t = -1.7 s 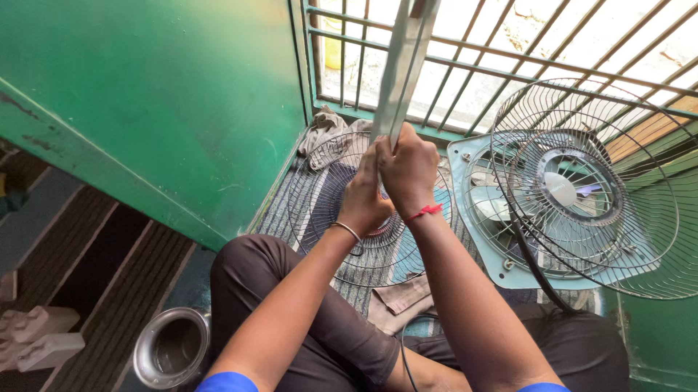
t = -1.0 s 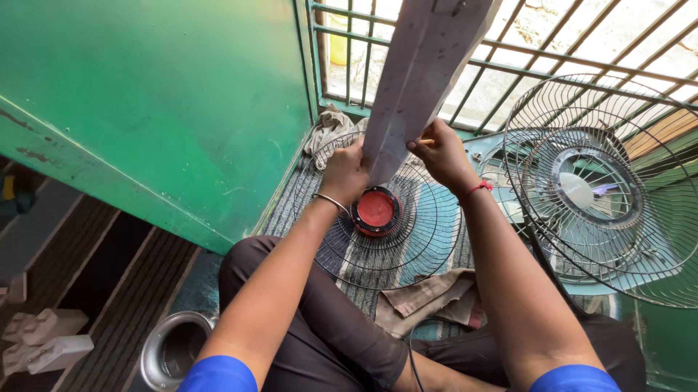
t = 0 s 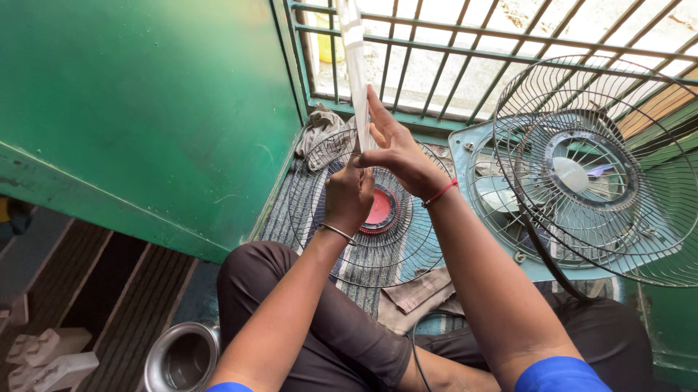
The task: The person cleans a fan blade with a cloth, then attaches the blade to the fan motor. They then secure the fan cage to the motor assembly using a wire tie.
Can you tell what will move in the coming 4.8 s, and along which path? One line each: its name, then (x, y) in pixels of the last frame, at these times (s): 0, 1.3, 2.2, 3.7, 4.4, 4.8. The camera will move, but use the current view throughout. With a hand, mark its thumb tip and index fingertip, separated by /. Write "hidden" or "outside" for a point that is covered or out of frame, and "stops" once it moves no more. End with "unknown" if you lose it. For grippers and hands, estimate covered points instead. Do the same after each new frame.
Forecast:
long white fan blade: (356, 68) (355, 70) (356, 76) (382, 72) (379, 76) (361, 76)
left hand: (368, 171)/(361, 145) (374, 171)/(364, 142) (364, 171)/(359, 155) (359, 162)/(366, 151) (363, 175)/(361, 159) (360, 175)/(358, 167)
right hand: (359, 164)/(366, 84) (367, 163)/(365, 93) (378, 94)/(372, 86) (394, 119)/(388, 102) (376, 115)/(372, 98) (371, 122)/(369, 107)

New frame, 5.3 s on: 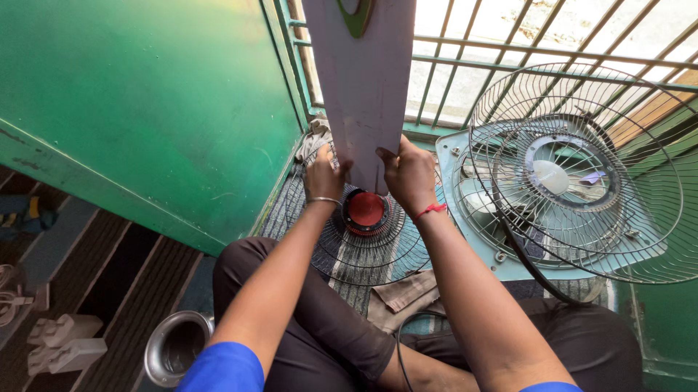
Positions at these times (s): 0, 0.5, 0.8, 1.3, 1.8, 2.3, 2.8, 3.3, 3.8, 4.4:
long white fan blade: (364, 85) (344, 75) (330, 81) (361, 81) (363, 80) (344, 82) (383, 84) (372, 91) (366, 91) (402, 88)
left hand: (354, 162)/(326, 147) (366, 184)/(362, 189) (354, 182)/(352, 183) (345, 173)/(343, 165) (367, 175)/(342, 138) (352, 183)/(352, 170) (350, 178)/(356, 168) (364, 190)/(361, 170) (355, 178)/(356, 173) (364, 165)/(366, 154)
right hand: (381, 149)/(385, 138) (347, 180)/(364, 169) (374, 153)/(382, 100) (373, 147)/(383, 125) (368, 159)/(375, 148) (359, 176)/(353, 156) (383, 148)/(388, 123) (368, 149)/(370, 130) (381, 162)/(396, 141) (380, 178)/(386, 176)

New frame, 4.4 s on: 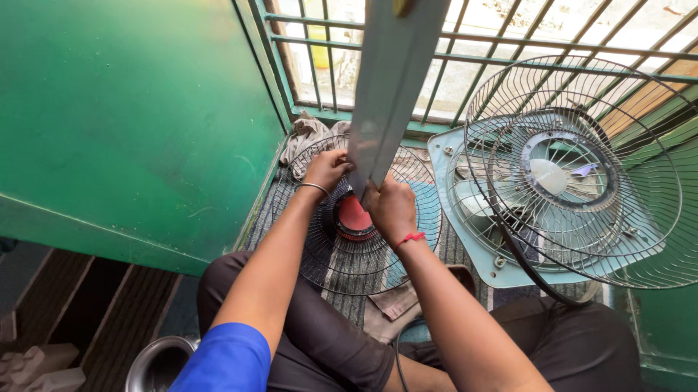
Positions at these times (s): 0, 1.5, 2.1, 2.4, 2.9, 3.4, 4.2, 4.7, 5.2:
long white fan blade: (388, 85) (356, 79) (339, 83) (371, 81) (333, 90) (390, 78) (342, 89) (329, 92) (338, 90)
left hand: (351, 167)/(353, 155) (343, 153)/(340, 145) (363, 176)/(332, 135) (371, 187)/(344, 137) (323, 173)/(329, 162) (335, 160)/(339, 147) (337, 178)/(333, 179) (334, 178)/(330, 182) (338, 182)/(333, 182)
right hand: (368, 181)/(374, 180) (365, 158)/(377, 133) (356, 181)/(357, 178) (345, 139)/(334, 127) (368, 148)/(363, 141) (378, 158)/(382, 141) (367, 155)/(366, 135) stops

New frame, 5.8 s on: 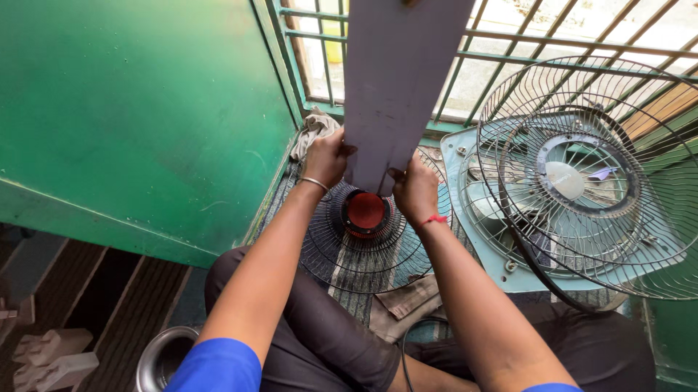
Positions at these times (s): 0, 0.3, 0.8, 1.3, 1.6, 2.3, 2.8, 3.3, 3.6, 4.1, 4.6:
long white fan blade: (395, 85) (387, 87) (374, 104) (340, 116) (344, 116) (336, 108) (446, 125) (344, 109) (352, 110) (370, 106) (361, 100)
left hand: (351, 147)/(354, 130) (358, 147)/(365, 132) (333, 178)/(331, 175) (324, 193)/(324, 187) (325, 192)/(320, 185) (369, 216)/(346, 158) (362, 192)/(368, 163) (343, 180)/(331, 166) (346, 178)/(336, 159) (353, 175)/(336, 148) (393, 194)/(321, 133)
right hand: (395, 169)/(404, 149) (386, 186)/(392, 173) (380, 186)/(381, 170) (371, 192)/(368, 175) (373, 194)/(373, 180) (359, 212)/(360, 198) (360, 195)/(363, 175) (359, 187)/(362, 173) (361, 190)/(366, 176) (361, 193)/(368, 183) (368, 204)/(373, 209)

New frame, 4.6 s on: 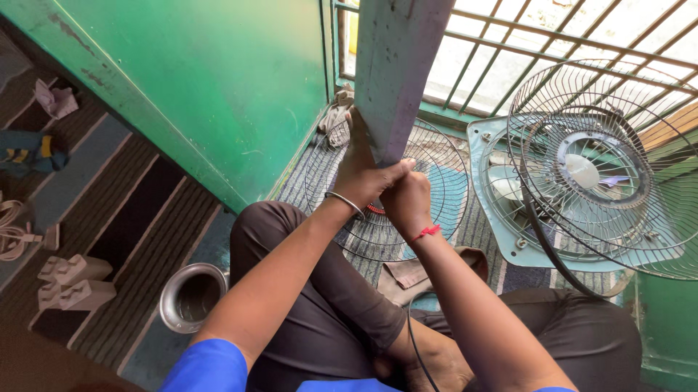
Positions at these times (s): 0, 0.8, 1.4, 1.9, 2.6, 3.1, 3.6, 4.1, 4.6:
long white fan blade: (393, 74) (408, 83) (387, 87) (396, 88) (395, 88) (397, 89) (400, 89) (350, 84) (373, 80)
left hand: (414, 165)/(352, 100) (362, 156)/(365, 129) (371, 130)/(365, 112) (376, 133)/(371, 112) (375, 133)/(371, 112) (375, 133)/(371, 112) (391, 152)/(363, 93) (363, 125)/(363, 116) (370, 137)/(333, 93)
right hand: (385, 178)/(388, 183) (376, 134)/(379, 107) (395, 143)/(404, 130) (394, 151)/(403, 137) (393, 151)/(402, 139) (393, 152)/(401, 144) (388, 152)/(391, 146) (379, 151)/(401, 107) (372, 134)/(386, 114)

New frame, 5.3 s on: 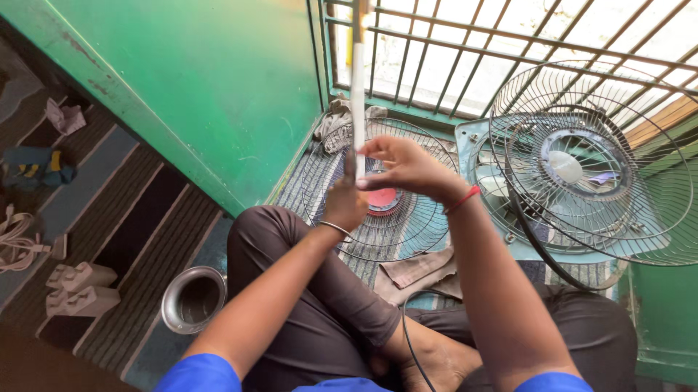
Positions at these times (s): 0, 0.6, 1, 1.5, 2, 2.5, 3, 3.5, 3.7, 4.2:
long white fan blade: (358, 89) (391, 93) (404, 96) (405, 100) (388, 99) (368, 91) (380, 101) (397, 90) (393, 86) (393, 107)
left hand: (362, 191)/(359, 172) (357, 169)/(363, 156) (365, 159)/(372, 140) (367, 156)/(375, 136) (367, 182)/(367, 128) (359, 197)/(357, 183) (348, 190)/(350, 183) (375, 189)/(348, 140) (395, 184)/(362, 138) (361, 195)/(363, 154)
right hand: (362, 186)/(357, 155) (392, 128)/(404, 100) (397, 138)/(407, 124) (398, 141)/(408, 129) (378, 151)/(379, 133) (377, 138)/(387, 119) (387, 147)/(394, 120) (381, 142)/(391, 138) (368, 141)/(379, 143) (383, 144)/(382, 95)

